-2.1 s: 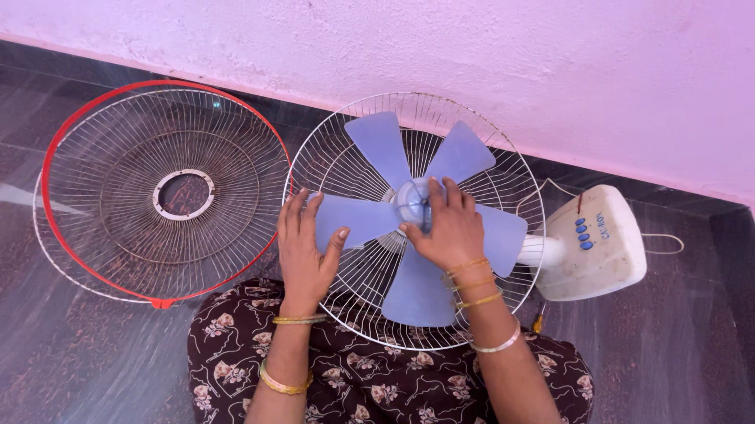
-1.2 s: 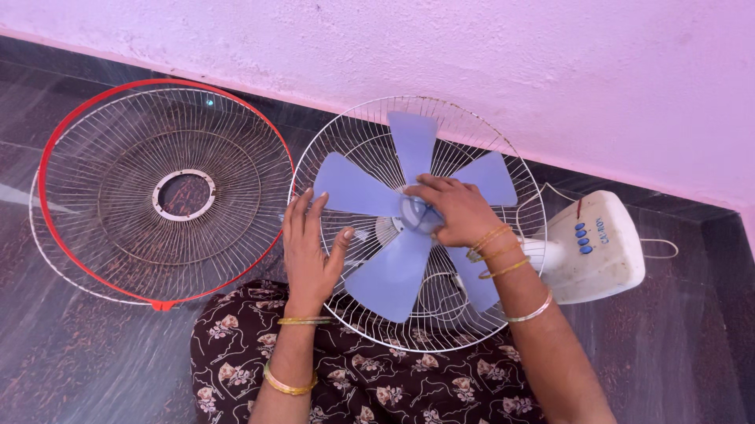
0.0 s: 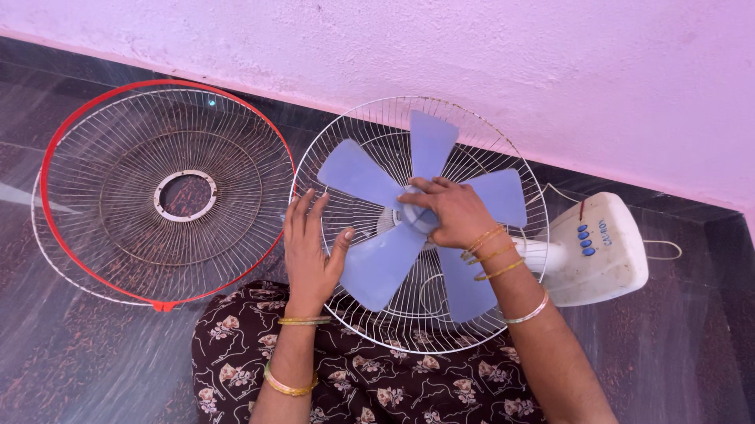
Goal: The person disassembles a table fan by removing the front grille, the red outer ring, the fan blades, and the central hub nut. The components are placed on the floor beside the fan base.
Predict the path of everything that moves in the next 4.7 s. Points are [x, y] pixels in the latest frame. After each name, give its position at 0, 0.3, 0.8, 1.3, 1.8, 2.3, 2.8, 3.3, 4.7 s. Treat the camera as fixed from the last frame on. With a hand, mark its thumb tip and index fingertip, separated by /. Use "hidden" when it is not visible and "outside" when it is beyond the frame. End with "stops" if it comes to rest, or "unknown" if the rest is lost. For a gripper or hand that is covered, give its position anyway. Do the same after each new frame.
left hand: [353, 230]/[325, 196] [352, 229]/[324, 196] [353, 229]/[324, 196] [353, 230]/[325, 197] [351, 230]/[324, 197] [351, 230]/[324, 196] [352, 230]/[325, 197] [351, 230]/[323, 198] [387, 230]/[365, 199]
right hand: [430, 242]/[399, 197] [436, 240]/[410, 183] [404, 224]/[407, 181] [421, 239]/[397, 194] [418, 239]/[406, 185] [428, 237]/[397, 197] [406, 224]/[411, 178] [415, 237]/[399, 191] [467, 232]/[468, 211]

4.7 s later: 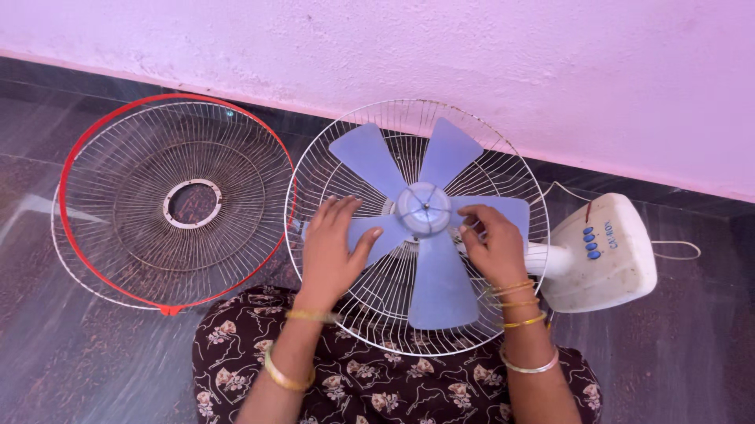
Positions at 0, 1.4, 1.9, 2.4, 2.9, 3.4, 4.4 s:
blue five-blade fan propeller: [422, 210] [423, 210] [428, 209] [434, 205] [439, 198] [440, 164] [370, 134]
left hand: [378, 230]/[357, 201] [411, 195]/[405, 199] [428, 207]/[416, 201] [427, 199]/[416, 194] [410, 217]/[372, 203] [359, 221]/[414, 180] [371, 183]/[367, 171]
right hand: [461, 231]/[461, 210] [458, 230]/[446, 222] [461, 230]/[455, 223] [468, 234]/[460, 213] [467, 244]/[469, 209] [460, 230]/[473, 187] [451, 250]/[453, 188]

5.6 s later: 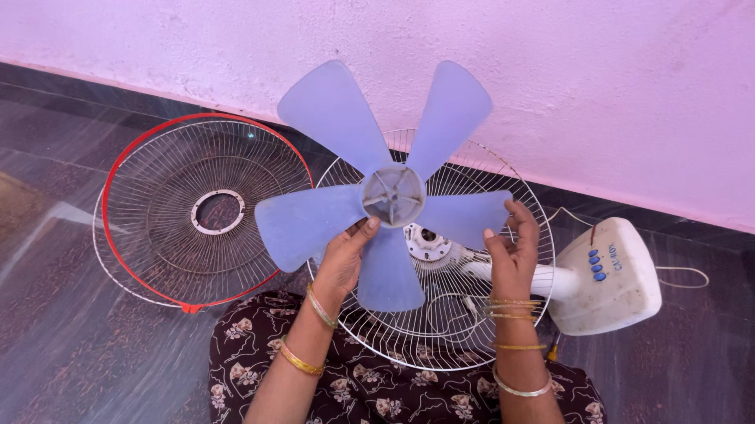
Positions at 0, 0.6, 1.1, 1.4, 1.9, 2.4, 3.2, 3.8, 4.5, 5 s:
blue five-blade fan propeller: [393, 196] [410, 184] [464, 162] [471, 175] [482, 179] [584, 214] outside [695, 393] [667, 381] [669, 382]
left hand: [375, 222]/[376, 210] [393, 209]/[393, 200] [447, 204]/[443, 158] [450, 208]/[472, 183] [462, 213]/[483, 187] [519, 274]/[543, 250] outside outside/[624, 410] outside/[642, 405] [645, 417]/[678, 373]
right hand: [485, 234]/[506, 204] [482, 240]/[519, 201] [506, 290]/[507, 210] [501, 286]/[496, 215] [477, 277]/[500, 214] [561, 304]/[593, 257] outside/[751, 422] [651, 417]/[682, 411] [644, 399]/[660, 397] [714, 371]/[742, 358]

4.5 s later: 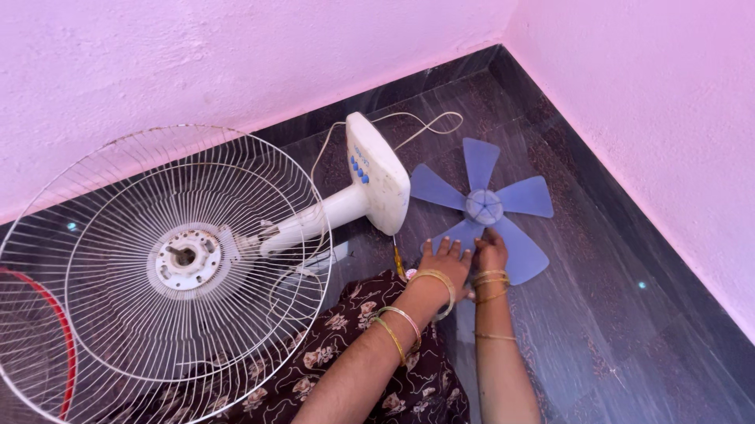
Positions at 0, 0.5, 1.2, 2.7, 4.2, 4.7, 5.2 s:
left hand: [469, 294]/[467, 248] [427, 287]/[427, 233] [191, 302]/[151, 260] [186, 278]/[165, 255] [186, 288]/[162, 263] [181, 289]/[156, 269] [185, 287]/[152, 266]
right hand: [478, 235]/[488, 222] [457, 205]/[466, 181] [216, 235]/[200, 216] [205, 258]/[198, 240] [206, 268]/[196, 246] [205, 266]/[193, 247] [204, 259]/[189, 244]

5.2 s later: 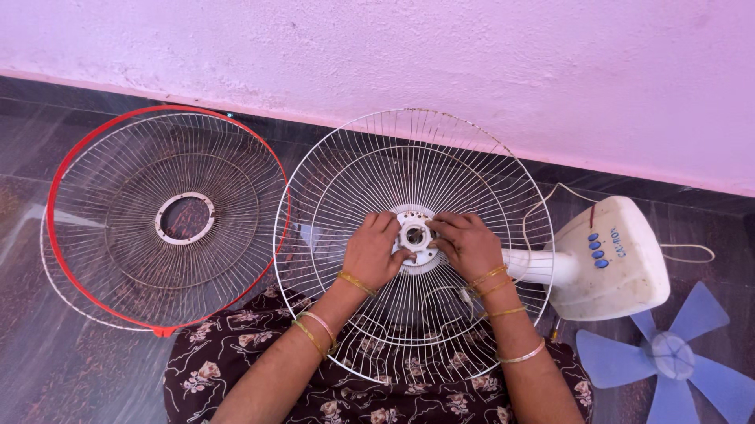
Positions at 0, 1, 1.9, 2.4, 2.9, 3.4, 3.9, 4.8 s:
right hand: [433, 243]/[429, 224] [420, 258]/[426, 226] [419, 258]/[426, 225] [425, 257]/[425, 223] [421, 257]/[426, 224] [423, 255]/[427, 223] stops

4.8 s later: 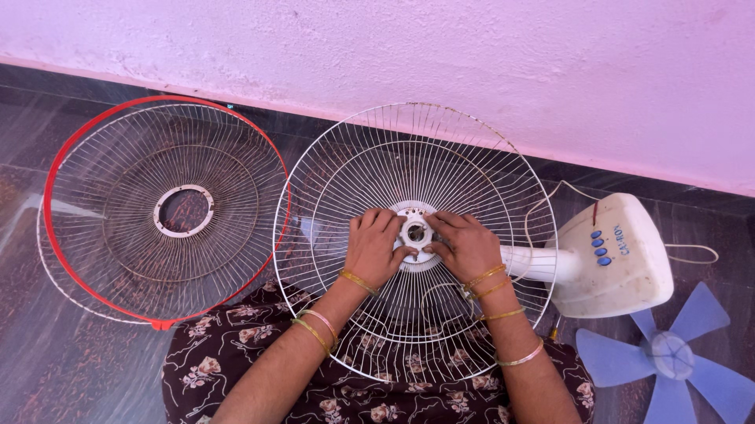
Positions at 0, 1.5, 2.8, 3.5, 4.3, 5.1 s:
left hand: [418, 252]/[405, 220] [405, 248]/[416, 210] [407, 250]/[413, 208] [407, 251]/[411, 211] stops

